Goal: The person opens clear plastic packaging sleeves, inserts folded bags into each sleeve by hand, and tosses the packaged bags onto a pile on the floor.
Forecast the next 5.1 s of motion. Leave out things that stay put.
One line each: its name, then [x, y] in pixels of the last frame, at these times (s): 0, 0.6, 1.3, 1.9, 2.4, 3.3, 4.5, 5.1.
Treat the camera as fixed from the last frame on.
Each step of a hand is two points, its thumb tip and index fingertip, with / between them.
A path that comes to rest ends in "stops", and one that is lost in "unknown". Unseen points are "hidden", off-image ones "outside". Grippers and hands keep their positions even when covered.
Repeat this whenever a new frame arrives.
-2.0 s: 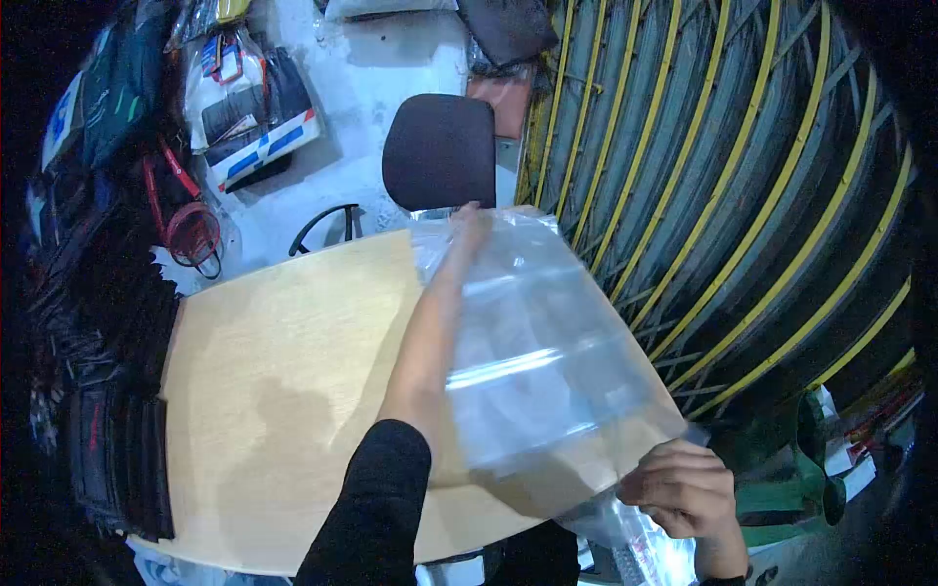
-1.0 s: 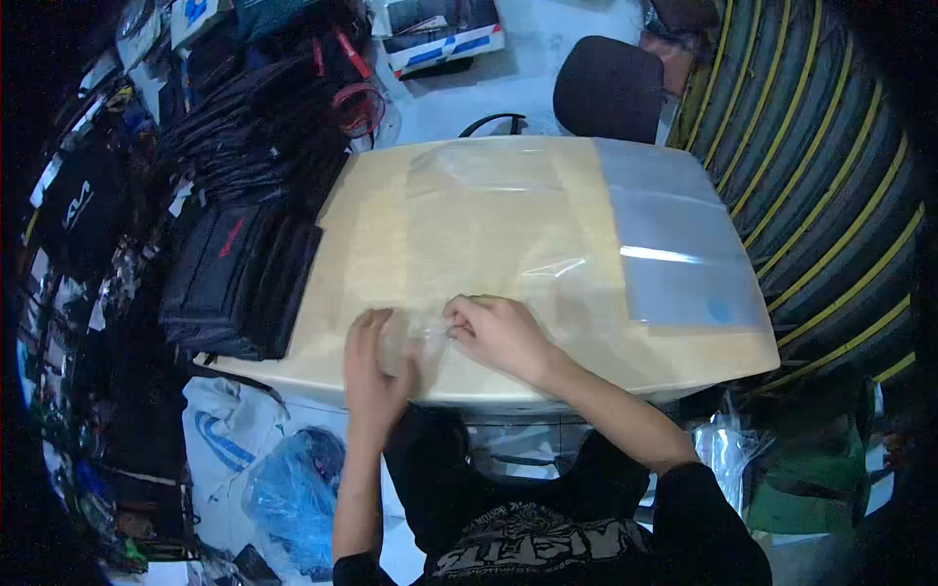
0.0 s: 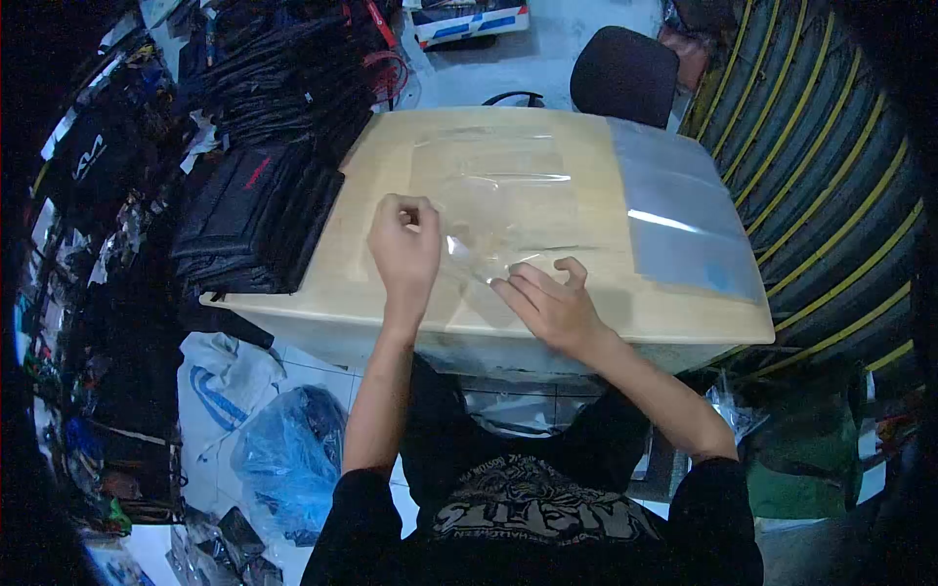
clear plastic sleeve: [498, 205] [532, 224] [582, 253] [549, 246] [546, 240] [565, 227] [540, 247] [520, 217]
left hand: [427, 208]/[421, 203] [508, 191]/[504, 185] [622, 477]/[653, 440] [432, 395]/[431, 345] [535, 368]/[526, 324] [486, 85]/[454, 82] [461, 106]/[435, 109] [440, 85]/[430, 92]
right hand: [521, 299]/[503, 285] [553, 303]/[554, 271] [585, 128]/[558, 133] [630, 94]/[591, 82] [609, 86]/[577, 63] [620, 137]/[571, 105] [520, 237]/[548, 204] [542, 303]/[587, 250]

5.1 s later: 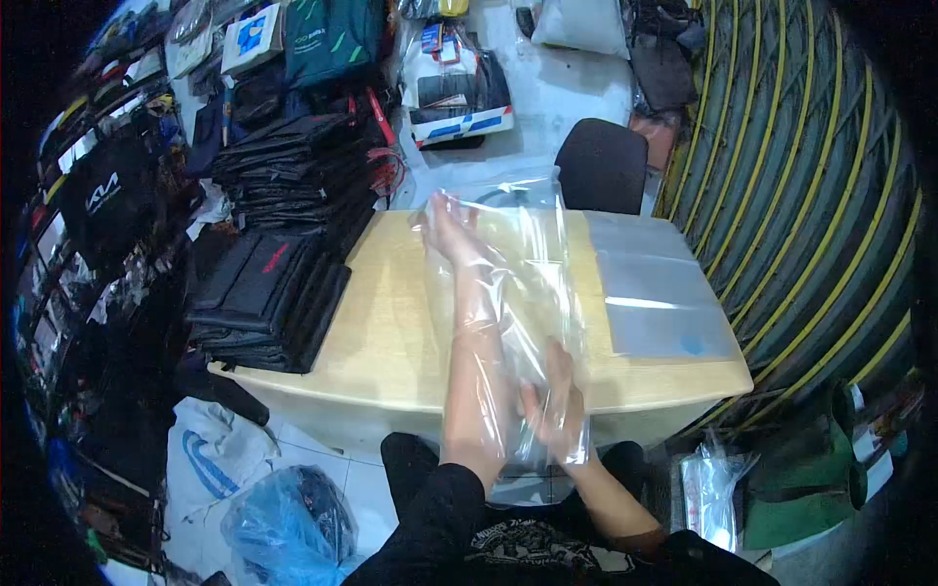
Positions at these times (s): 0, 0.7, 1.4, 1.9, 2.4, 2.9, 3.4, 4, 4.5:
black ViewSonic bag: [249, 281] [249, 281] [249, 281] [239, 288] [244, 294] [272, 336] [273, 386] [259, 408] [272, 378]
left hand: [440, 197]/[430, 201] [469, 242]/[430, 239] [524, 405]/[519, 373] [324, 446]/[329, 429] [209, 353]/[219, 353] [219, 362]/[206, 355] [219, 453]/[193, 421] [195, 506]/[147, 429] [213, 452]/[186, 415]
right hand: [527, 381]/[562, 334] [511, 315]/[544, 287] [528, 347]/[536, 319] [265, 347]/[260, 287] [264, 342]/[260, 320] [285, 386]/[297, 363] [301, 372]/[299, 309] [281, 373]/[280, 300] [291, 343]/[288, 309]

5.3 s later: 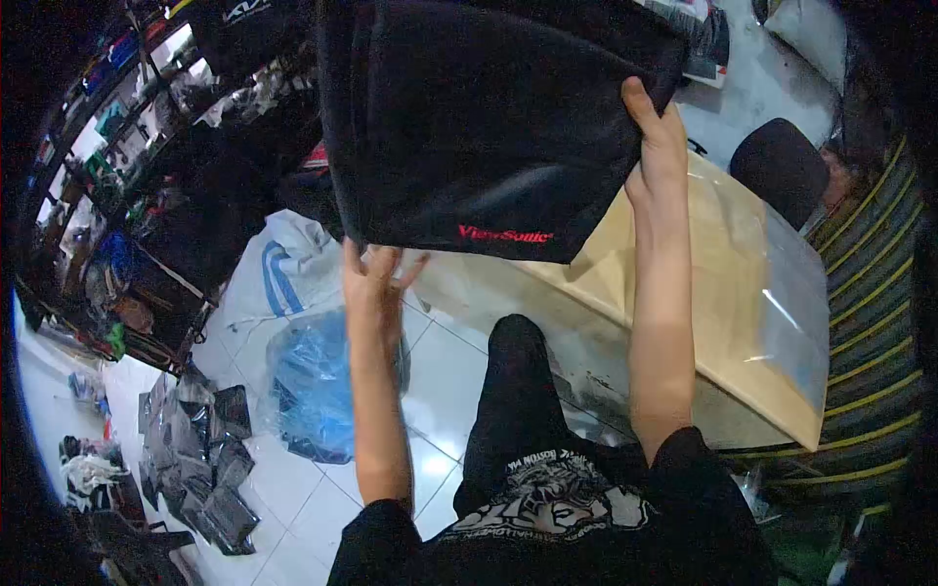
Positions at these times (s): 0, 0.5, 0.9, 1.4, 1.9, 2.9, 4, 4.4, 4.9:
black ViewSonic bag: [491, 125] [515, 117] [518, 141] [491, 169] [506, 179] [718, 431] [699, 421] [720, 423] [718, 435]
left hand: [393, 245]/[364, 218] [494, 234]/[465, 191] [343, 226]/[349, 199] [365, 316]/[319, 160] [375, 243]/[346, 167] [639, 450]/[654, 431] [644, 415]/[635, 393] [649, 500]/[669, 466] [724, 292]/[729, 280]
right hand: [627, 82]/[619, 69] [655, 101]/[635, 85] [671, 151]/[675, 116] [654, 172]/[677, 133] [631, 217]/[637, 162] [658, 478]/[700, 450] [649, 472]/[677, 454] [654, 481]/[690, 443] [735, 467]/[721, 403]

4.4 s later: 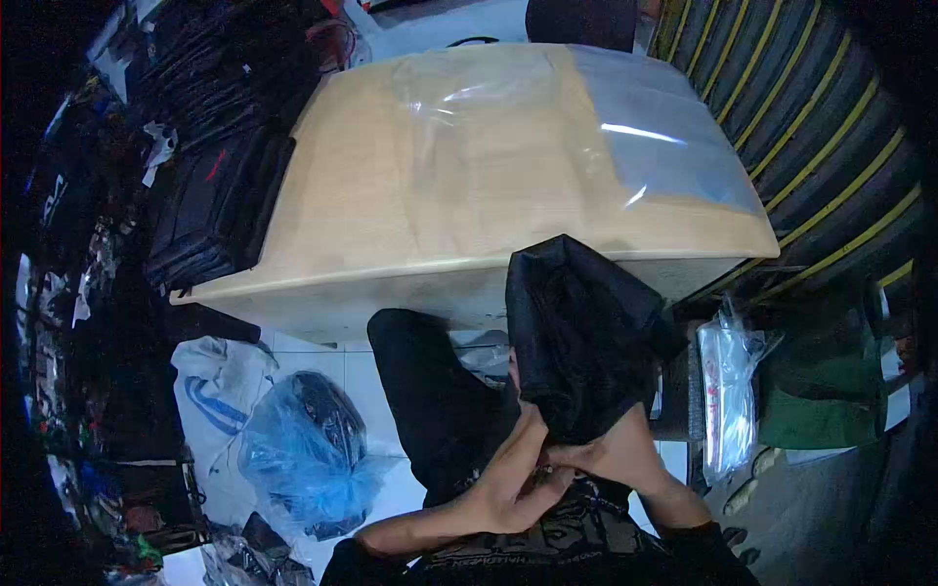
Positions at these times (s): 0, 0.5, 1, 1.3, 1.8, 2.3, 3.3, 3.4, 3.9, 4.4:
clear plastic sleeve: [491, 139] [482, 131] [476, 129] [448, 138] [442, 149] [460, 139] [476, 156] [487, 166] [500, 191] [503, 202]
black ViewSonic bag: [586, 340] [587, 361] [626, 305] [604, 295] [494, 247] [491, 225] [501, 201] [498, 186] [488, 125] [489, 138]
left hand: [556, 466]/[563, 413] [479, 177]/[474, 159] [519, 181]/[514, 161] [534, 227]/[542, 198] [459, 258]/[452, 237] [451, 225]/[443, 228] [538, 255]/[552, 213] [541, 290]/[572, 239] [429, 334]/[436, 309] [445, 340]/[429, 349]
right hand: [550, 441]/[582, 368] [654, 377]/[594, 299] [588, 250]/[589, 152] [529, 238]/[577, 106] [510, 180]/[544, 112] [544, 202]/[571, 118] [557, 267]/[543, 260] [551, 230]/[533, 235] [531, 301]/[531, 274] [648, 299]/[655, 305]

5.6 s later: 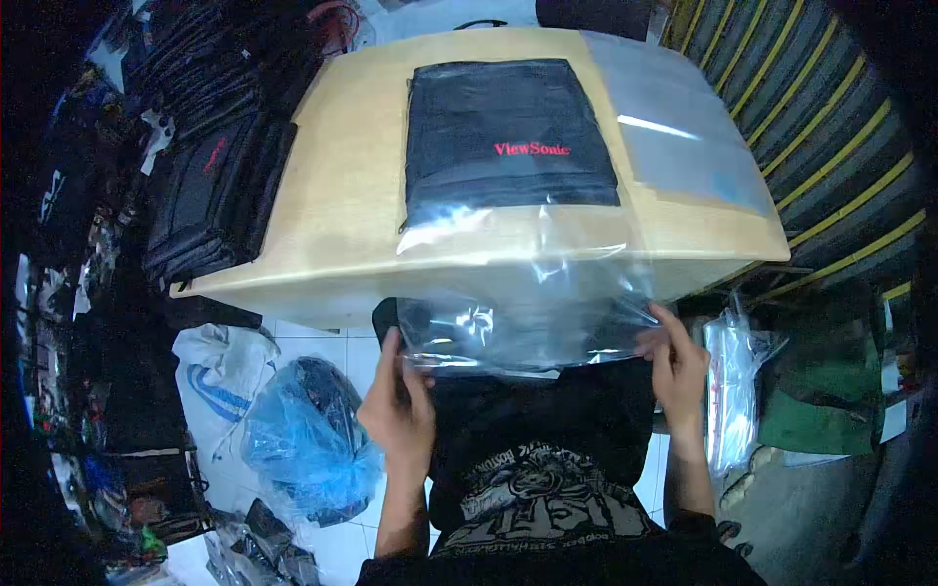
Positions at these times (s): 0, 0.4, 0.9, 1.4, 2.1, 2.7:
black ViewSonic bag: [507, 139] [507, 139] [508, 146] [503, 134] [521, 191] [519, 194]
left hand: [408, 367]/[396, 340] [437, 198]/[427, 154] [486, 84]/[462, 68] [481, 155]/[467, 121] [408, 302]/[412, 300] [429, 303]/[450, 315]
right hand: [660, 337]/[654, 304] [617, 190]/[614, 143] [511, 88]/[528, 68] [540, 181]/[540, 138] [659, 276]/[655, 271] [642, 296]/[633, 309]

